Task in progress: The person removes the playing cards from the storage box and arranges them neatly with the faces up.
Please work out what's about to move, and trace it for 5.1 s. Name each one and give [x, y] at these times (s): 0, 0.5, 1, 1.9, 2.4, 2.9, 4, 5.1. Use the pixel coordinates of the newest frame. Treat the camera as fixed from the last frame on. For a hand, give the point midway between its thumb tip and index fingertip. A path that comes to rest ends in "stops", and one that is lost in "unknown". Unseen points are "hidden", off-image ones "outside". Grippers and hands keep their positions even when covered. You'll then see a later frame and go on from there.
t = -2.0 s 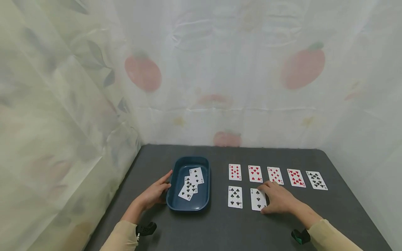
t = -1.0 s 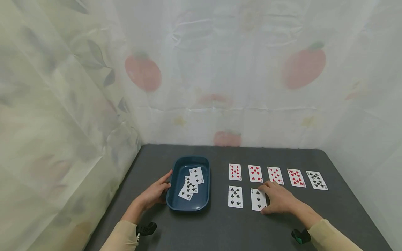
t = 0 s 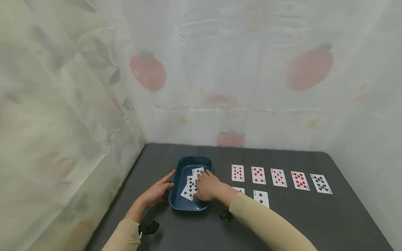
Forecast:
three of spades card: [197, 173] [196, 179] [194, 183] [195, 184] [195, 184] [194, 186] [193, 188] [230, 171]
right hand: [190, 189] [187, 196] [191, 188] [191, 188] [191, 188] [191, 188] [190, 191] [226, 172]

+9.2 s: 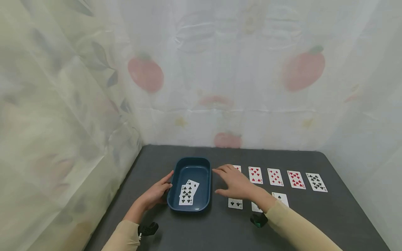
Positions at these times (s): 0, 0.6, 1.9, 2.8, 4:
ten of clubs card: [186, 195] [186, 195] [187, 194] [186, 200] [192, 189]
right hand: [210, 182] [186, 191] [184, 196] [183, 200] [188, 189]

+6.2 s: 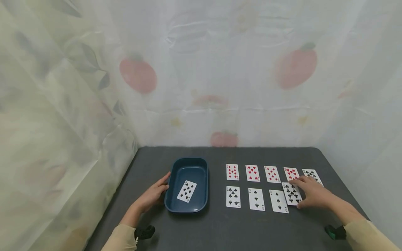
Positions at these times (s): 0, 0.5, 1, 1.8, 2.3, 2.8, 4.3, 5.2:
ten of clubs card: [292, 194] [300, 199] [303, 202] stops
right hand: [290, 197] [298, 202] [301, 205] [300, 206] [300, 206] [300, 206] [200, 178] [186, 200]

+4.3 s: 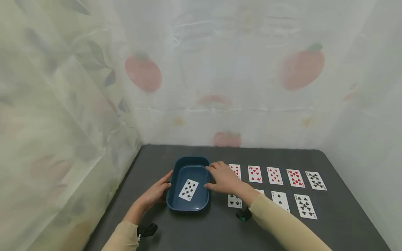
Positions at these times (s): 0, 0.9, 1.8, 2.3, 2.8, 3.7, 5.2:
eight of spades card: [188, 190] [188, 191] [187, 191] [189, 192] [188, 195] [187, 200] [187, 196]
right hand: [202, 178] [187, 198] [185, 192] [187, 194] [187, 195] [184, 201] [183, 195]

